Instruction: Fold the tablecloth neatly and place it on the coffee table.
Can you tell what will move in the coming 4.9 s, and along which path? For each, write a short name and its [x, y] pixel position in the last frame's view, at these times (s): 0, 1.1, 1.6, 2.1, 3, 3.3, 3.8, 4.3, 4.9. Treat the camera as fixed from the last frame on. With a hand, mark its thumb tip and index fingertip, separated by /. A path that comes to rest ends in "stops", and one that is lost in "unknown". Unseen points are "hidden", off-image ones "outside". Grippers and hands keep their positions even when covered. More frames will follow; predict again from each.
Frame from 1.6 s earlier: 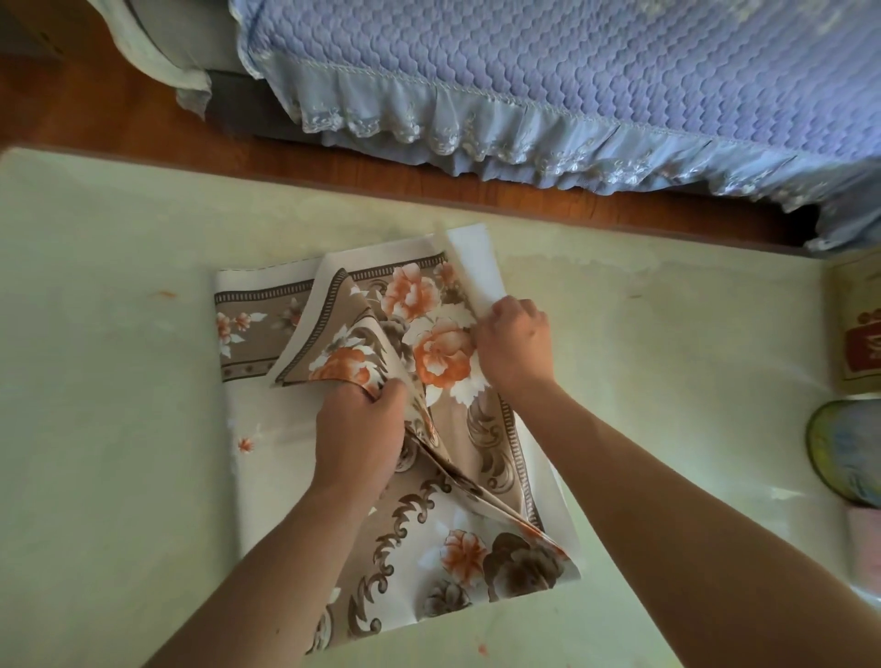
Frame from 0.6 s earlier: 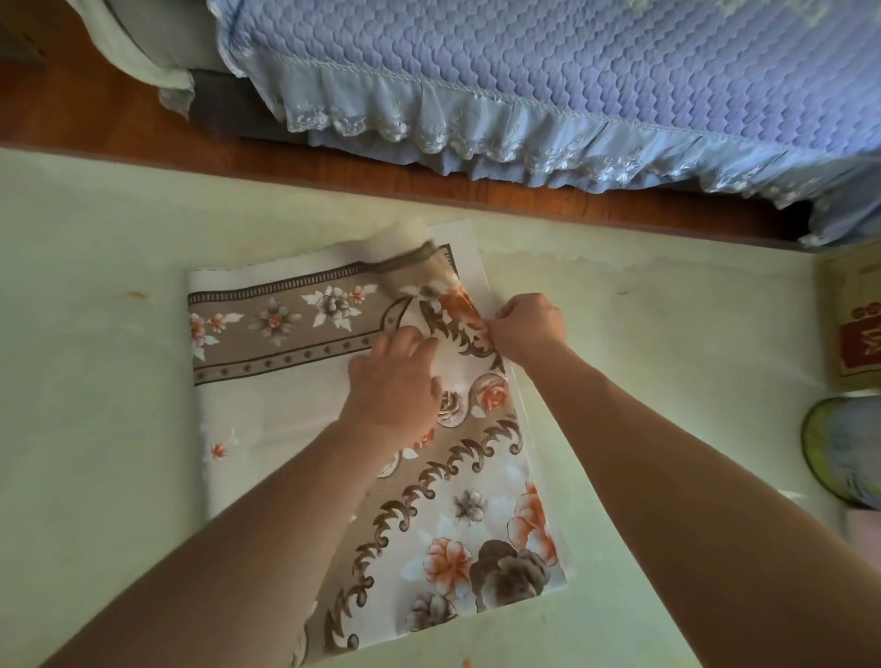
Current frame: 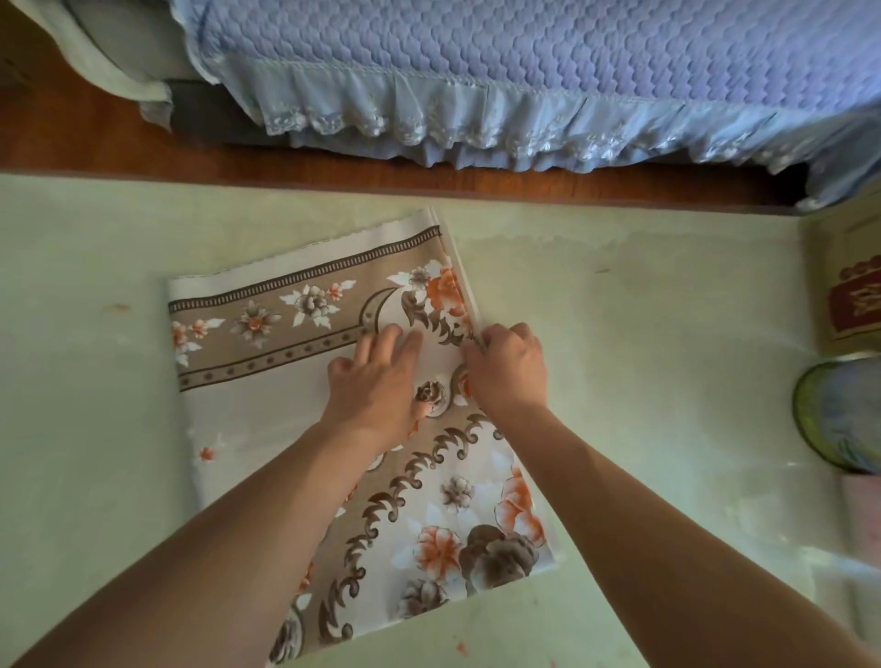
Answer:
brown floral tablecloth: [355, 430] [354, 430] [359, 428] [356, 424] [336, 421] [325, 424] [340, 423] stops
left hand: [428, 396]/[417, 322] [427, 380]/[411, 322] [411, 381]/[398, 323] [425, 384]/[399, 316] [354, 547]/[334, 482] [362, 545]/[348, 483] [370, 559]/[340, 480] [270, 549]/[230, 491] [195, 292]/[158, 252]
right hand: [476, 343]/[483, 351] [444, 293]/[463, 304] [465, 290]/[471, 307] [462, 324]/[455, 293] [339, 532]/[338, 489] [475, 514]/[482, 458] [296, 479]/[299, 448] [301, 480]/[298, 436] [305, 478]/[301, 433]

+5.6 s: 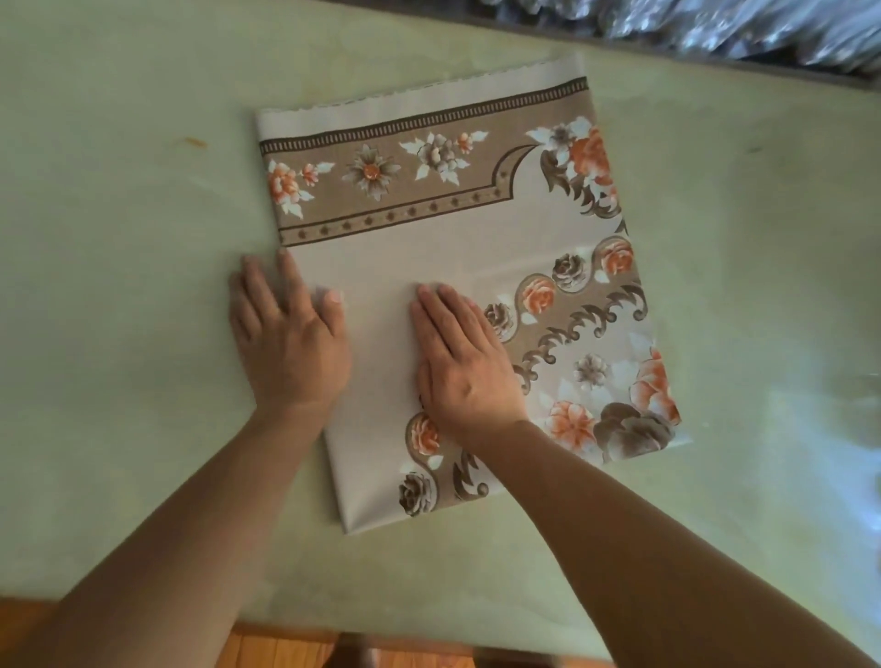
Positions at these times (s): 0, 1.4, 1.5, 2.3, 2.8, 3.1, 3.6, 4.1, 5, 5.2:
brown floral tablecloth: [465, 292] [395, 452] [397, 446] [393, 374] [390, 334] [390, 326] stops
left hand: [327, 296]/[283, 262] [192, 600]/[232, 517] [200, 548]/[259, 478] [262, 410]/[265, 410] [219, 359]/[232, 385] [218, 346]/[224, 370] [271, 359]/[245, 319] [351, 282]/[338, 225] [436, 363]/[421, 302] [425, 365]/[421, 310]
right hand: [427, 353]/[419, 300] [535, 499]/[506, 438] [529, 497]/[505, 438] [582, 404]/[560, 391] [570, 357]/[569, 375] [571, 342]/[565, 357] [568, 345]/[564, 363] [361, 267]/[368, 219] [469, 287]/[491, 235] [445, 347]/[464, 297]

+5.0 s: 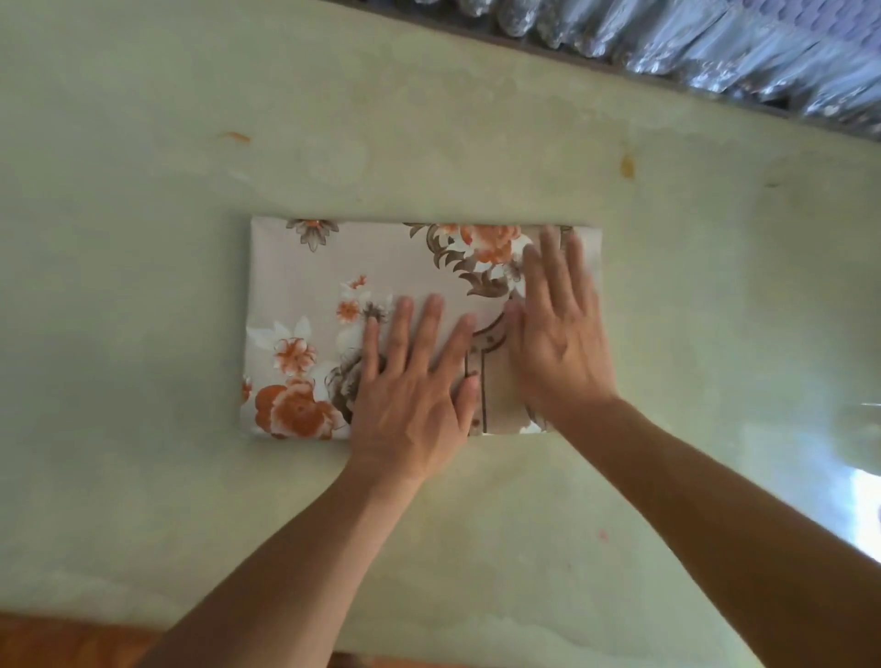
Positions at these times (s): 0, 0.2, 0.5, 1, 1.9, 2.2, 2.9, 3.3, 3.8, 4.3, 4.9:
brown floral tablecloth: [424, 328] [426, 330] [430, 329] [443, 330] [439, 333] [448, 374] [478, 461] [477, 461] [481, 462] [474, 461] [547, 391]
left hand: [474, 371]/[462, 308] [462, 372]/[460, 317] [329, 393]/[315, 335] [452, 298]/[451, 221] [411, 263]/[447, 217] [418, 271]/[403, 240] [375, 419]/[415, 423] [314, 467]/[414, 424] [323, 458]/[423, 415] [384, 403]/[421, 411] [476, 334]/[444, 343]
right hand: [514, 295]/[537, 246] [483, 355]/[502, 306] [514, 355]/[544, 298] [515, 354]/[545, 297] [441, 385]/[454, 383] [489, 438]/[495, 419] [539, 580]/[541, 525] [516, 600]/[512, 526] [541, 560]/[540, 533] [537, 558]/[544, 528] [589, 462]/[584, 503]

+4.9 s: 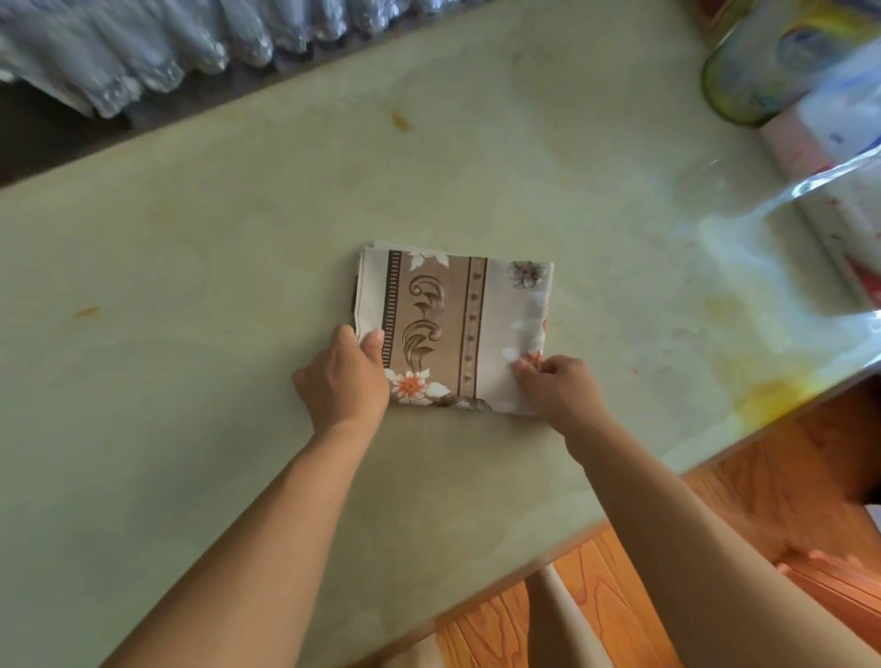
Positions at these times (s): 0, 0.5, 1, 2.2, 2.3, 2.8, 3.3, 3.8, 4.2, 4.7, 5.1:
brown floral tablecloth: [452, 331] [453, 326] [450, 325] [448, 325] [447, 326] [452, 324] [446, 326] [445, 330] [447, 333] [644, 462] outside
left hand: [371, 328]/[355, 351] [369, 336]/[354, 307] [386, 281]/[376, 245] [390, 247]/[392, 253] [395, 246]/[394, 249] [443, 303]/[442, 250] [473, 339]/[472, 291] [441, 333]/[415, 282] [416, 334]/[382, 287] [563, 450]/[567, 454] [880, 285]/outside
right hand: [517, 357]/[533, 388] [539, 299]/[560, 295] [520, 264]/[526, 249] [523, 269]/[511, 266] [524, 269]/[511, 266] [460, 302]/[459, 261] [482, 314]/[497, 269] [515, 321]/[554, 298] [499, 322]/[487, 313] [704, 503]/[666, 471] outside

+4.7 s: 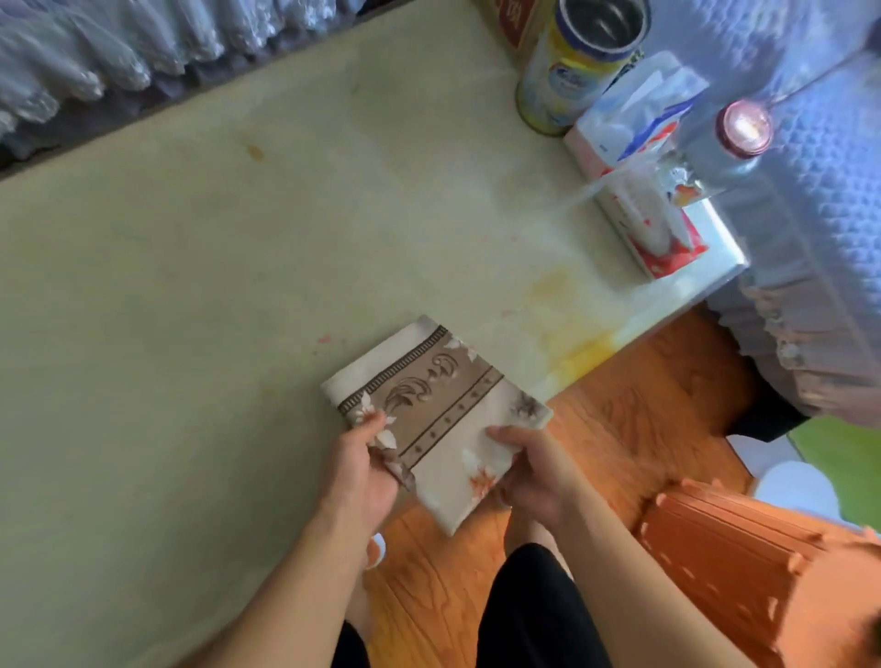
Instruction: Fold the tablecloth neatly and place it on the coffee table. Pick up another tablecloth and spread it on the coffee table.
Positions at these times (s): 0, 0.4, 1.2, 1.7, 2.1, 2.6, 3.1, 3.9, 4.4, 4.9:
brown floral tablecloth: [436, 416] [657, 219] [604, 254] [616, 264] [625, 266] [625, 266] [625, 266] hidden hidden hidden
white plastic bag with blue stripe: [644, 107] [644, 107] [644, 107] [644, 107] [631, 130] [680, 95] outside hidden hidden hidden
left hand: [389, 416]/[386, 418] [584, 268]/[589, 260] [519, 365]/[498, 360] [601, 314]/[588, 297] [542, 329]/[519, 314] [532, 325]/[507, 307] [417, 617]/[411, 587] unknown
right hand: [485, 441]/[476, 422] [722, 247]/[694, 229] [644, 285]/[629, 282] [671, 280]/[675, 295] [604, 146]/[603, 150] [684, 100]/[676, 109] [508, 396]/[507, 406] unknown

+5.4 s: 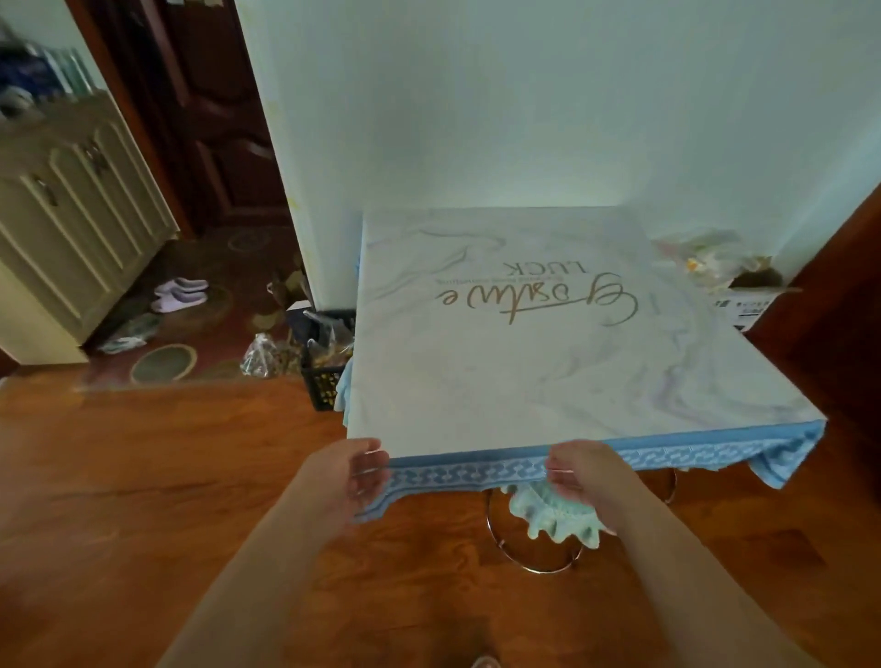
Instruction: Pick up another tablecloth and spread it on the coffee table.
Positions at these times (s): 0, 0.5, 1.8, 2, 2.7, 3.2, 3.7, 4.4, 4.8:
white marble-pattern tablecloth with gold lettering: [544, 306] [522, 314] [516, 312] [521, 311] [521, 320] [525, 320] [527, 322] [530, 329] [538, 326]
left hand: [372, 447]/[380, 450] [353, 429]/[353, 444] [340, 384]/[344, 393] [374, 341]/[386, 350] [382, 409]/[379, 421] [457, 427]/[460, 437] [455, 439]/[448, 447] [461, 402]/[470, 413] [446, 395]/[444, 400]
right hand: [554, 463]/[553, 463] [491, 466]/[490, 468] [526, 373]/[519, 383] [521, 420]/[518, 432] [582, 428]/[578, 432] [653, 413]/[644, 423] [655, 422]/[653, 428] [659, 443]/[637, 459] [702, 368]/[697, 368]

